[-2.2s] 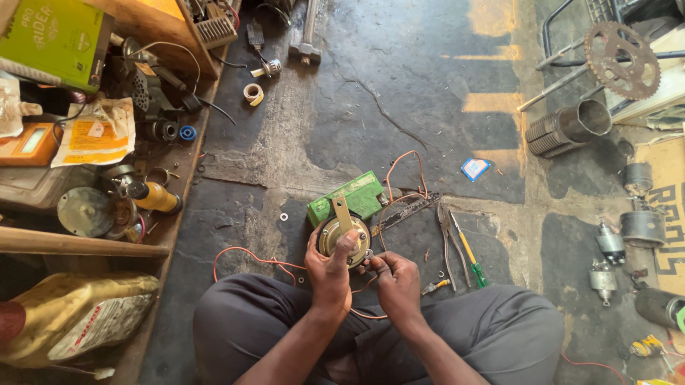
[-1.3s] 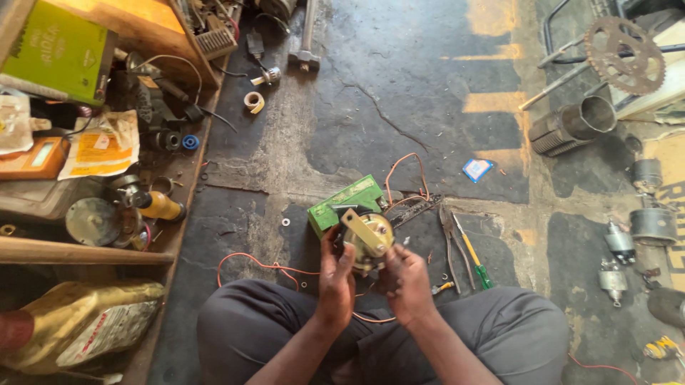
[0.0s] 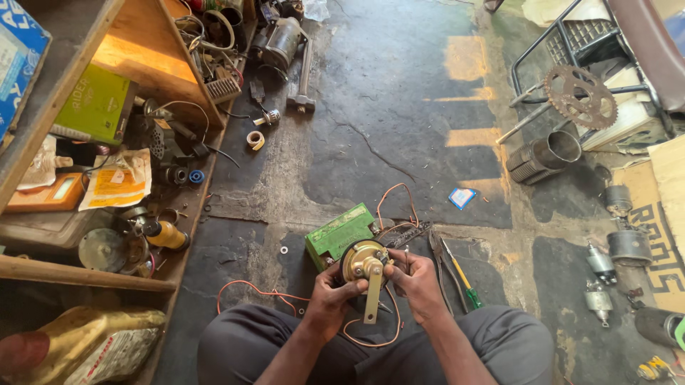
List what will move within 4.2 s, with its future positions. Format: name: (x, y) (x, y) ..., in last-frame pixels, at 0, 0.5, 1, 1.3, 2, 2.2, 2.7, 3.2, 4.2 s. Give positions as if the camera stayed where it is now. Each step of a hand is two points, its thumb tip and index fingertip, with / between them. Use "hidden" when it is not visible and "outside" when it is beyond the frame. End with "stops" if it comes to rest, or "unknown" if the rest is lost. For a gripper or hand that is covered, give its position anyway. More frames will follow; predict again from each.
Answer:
brass and black vehicle horn with bracket: (366, 266) (361, 272) (342, 265) (342, 265) (341, 264) (343, 265) stops
small silver spanner: (407, 258) (400, 264) (398, 292) (389, 294) (395, 288) (393, 285) (392, 284) (391, 287) (382, 284)
left hand: (364, 283)/(365, 263) (362, 298)/(361, 260) (338, 288)/(342, 252) (344, 291)/(340, 253) (348, 286)/(337, 253) (351, 287)/(339, 253) (350, 287)/(341, 255) stops
right hand: (387, 267)/(382, 252) (383, 272)/(381, 253) (373, 280)/(383, 264) (372, 281)/(380, 266) (373, 278)/(380, 262) (373, 276)/(380, 263) (374, 279)/(382, 261) (378, 282)/(384, 254) (376, 280)/(381, 254)

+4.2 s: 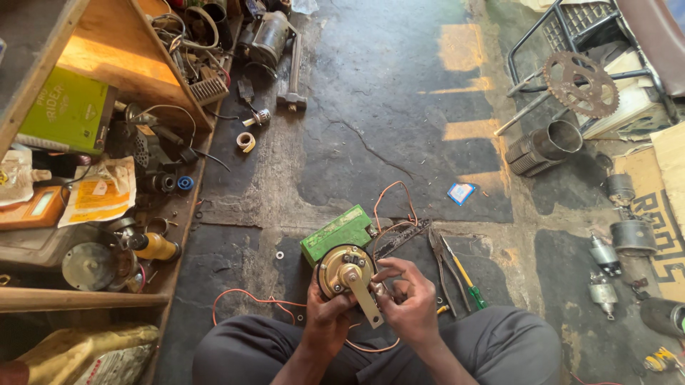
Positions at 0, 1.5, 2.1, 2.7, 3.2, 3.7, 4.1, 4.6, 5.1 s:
brass and black vehicle horn with bracket: (346, 272) (339, 270) (341, 271) (336, 271) (337, 269) (344, 269) (346, 272) (337, 275) (357, 289)
small silver spanner: (383, 292) (379, 295) (378, 286) (365, 311) (375, 297) (375, 298) (375, 298) (364, 300) (378, 300)
left hand: (354, 295)/(344, 262) (344, 293)/(334, 257) (343, 294)/(337, 257) (340, 293)/(331, 256) (338, 291)/(334, 254) (338, 291)/(343, 262) (338, 294)/(333, 244) (346, 287)/(323, 248) (329, 278)/(341, 254)
right hand: (376, 288)/(381, 261) (372, 296)/(366, 288) (383, 288)/(378, 284) (365, 307)/(359, 305) (377, 298)/(372, 291) (379, 300)/(375, 292) (377, 301)/(376, 297) (365, 305)/(364, 302) (383, 277)/(376, 272)

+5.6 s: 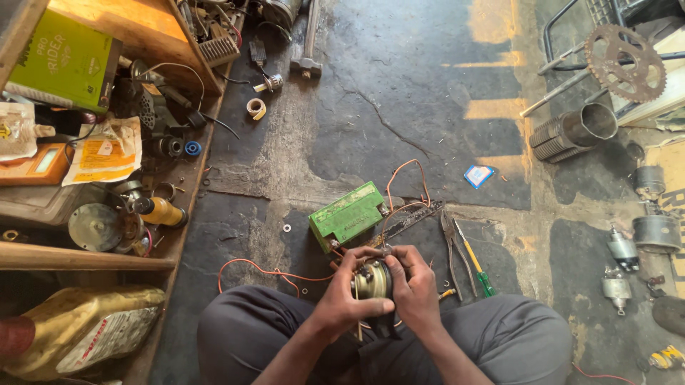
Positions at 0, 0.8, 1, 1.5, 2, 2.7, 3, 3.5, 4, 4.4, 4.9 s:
brass and black vehicle horn with bracket: (374, 286) (363, 270) (364, 270) (366, 277) (365, 280) (371, 288) (369, 295) (370, 294) (371, 294) (373, 298) (371, 301)
small silver spanner: (395, 287) (404, 299) (403, 297) (399, 294) (383, 291) (342, 296) (333, 305) stops
yellow screwdriver with green handle: (474, 260) (474, 260) (474, 260) (474, 260) (474, 260) (468, 260) (504, 233) (450, 305) (461, 306) (462, 304) (461, 311)
left hand: (386, 305)/(378, 250) (373, 298)/(366, 242) (369, 290)/(367, 242) (371, 277)/(369, 248) (366, 280)/(364, 246) (353, 281)/(371, 243) (347, 288)/(369, 246) (348, 285)/(369, 245) (350, 286)/(370, 246) (353, 287)/(374, 249) (352, 288)/(376, 251)
right hand: (390, 256)/(388, 252) (400, 299)/(399, 288) (400, 299)/(398, 288) (394, 294)/(397, 285) (392, 306)/(404, 266) (473, 284)/(480, 270) (516, 257)/(513, 246) (496, 324)/(481, 302) (522, 319)/(496, 305) (524, 316)/(492, 302) (522, 332)/(497, 307)

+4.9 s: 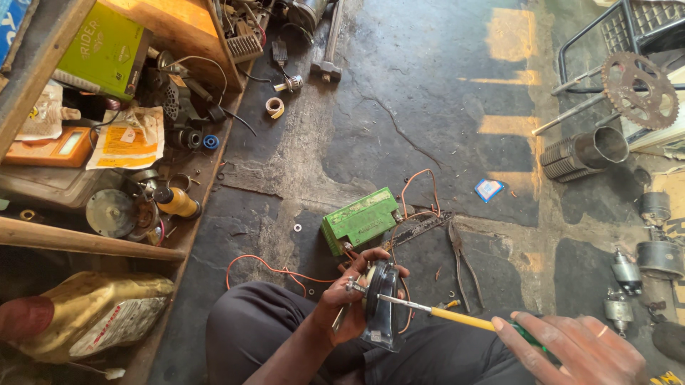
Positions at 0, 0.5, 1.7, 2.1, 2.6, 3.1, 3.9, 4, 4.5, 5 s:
small silver spanner: (344, 306) (349, 303) (353, 304) (353, 306) (353, 306) (355, 299) (353, 299) (353, 300) (354, 305) (358, 301)
yellow screwdriver with green handle: (464, 320) (460, 323) (457, 340) (450, 348) (449, 345) (443, 346) (449, 341) (448, 344) (452, 344) (457, 344)
left hand: (361, 286)/(386, 253) (365, 282)/(388, 257) (375, 284)/(389, 264) (377, 287)/(392, 269) (376, 286)/(392, 268) (381, 283)/(394, 268) stops
right hand: (527, 345)/(503, 317) (507, 348)/(493, 324) (493, 369)/(473, 350) (489, 379)/(491, 369) (475, 378)/(473, 354) (476, 368)/(463, 351) (482, 373)/(477, 349) (474, 373)/(474, 357) (479, 378)/(477, 350) (482, 377)/(483, 349)

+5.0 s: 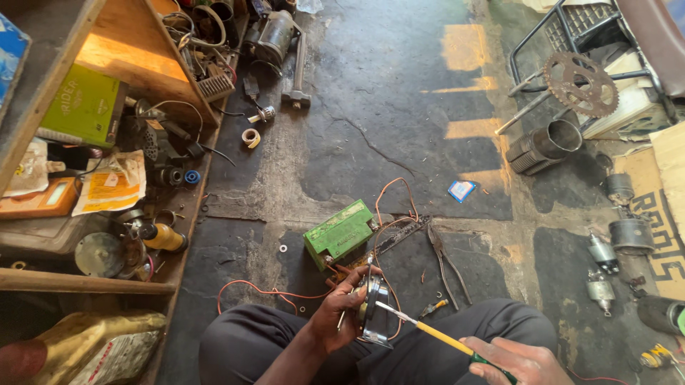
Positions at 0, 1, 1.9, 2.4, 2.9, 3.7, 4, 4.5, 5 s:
brass and black vehicle horn with bracket: (372, 307) (370, 309) (363, 307) (384, 311) (396, 328) (400, 321) (398, 317) (397, 308) (405, 305)
small silver spanner: (345, 312) (341, 311) (338, 308) (356, 318) (378, 309) (405, 289) (400, 287) (396, 287) (426, 301)
yellow screwdriver with green handle: (445, 338) (443, 337) (432, 343) (488, 295) (420, 285) (424, 286) (422, 281) (424, 280) (447, 284)
left hand: (362, 289)/(377, 270) (358, 292)/(374, 271) (359, 289)/(371, 274) (377, 304)/(388, 271) (386, 313)/(398, 273) (385, 332)/(403, 298) (401, 303)/(400, 289) (412, 317)/(398, 285) (424, 346)/(401, 285)
right hand: (475, 368)/(472, 339) (476, 370)/(467, 334) (465, 371)/(458, 354) (467, 341)/(482, 328) (420, 328)/(398, 298) (418, 320)/(403, 295) (413, 318)/(402, 291) (408, 312)/(407, 285) (423, 323)/(417, 295)

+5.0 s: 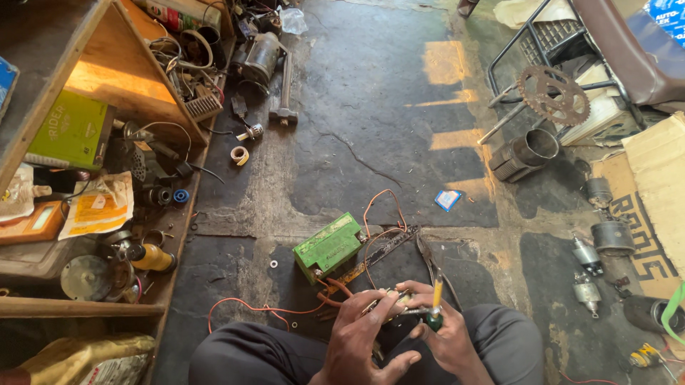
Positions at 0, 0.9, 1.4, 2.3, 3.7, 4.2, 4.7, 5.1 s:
brass and black vehicle horn with bracket: (396, 315) (394, 305) (393, 309) (392, 312) (385, 317) (378, 323) (363, 317) (363, 321)
small silver spanner: (415, 311) (365, 334) (365, 319) (407, 342) (360, 307) (358, 297) (341, 281) (354, 286)
yellow screwdriver with green handle: (437, 293) (437, 319) (434, 308) (425, 281) (421, 292) (413, 287) (412, 306) (419, 361)
left hand: (415, 357)/(390, 296) (388, 325)/(386, 317) (383, 322)/(383, 313) (390, 339)/(398, 311) (377, 309)/(377, 306) (368, 303)/(379, 305) (342, 280)/(360, 294) (353, 283)/(363, 296)
right hand: (414, 333)/(408, 305) (408, 332)/(411, 312) (409, 331)/(410, 306) (404, 320)/(402, 295) (400, 332)/(398, 305) (397, 328)/(390, 300) (412, 337)/(418, 310) outside/(432, 360)

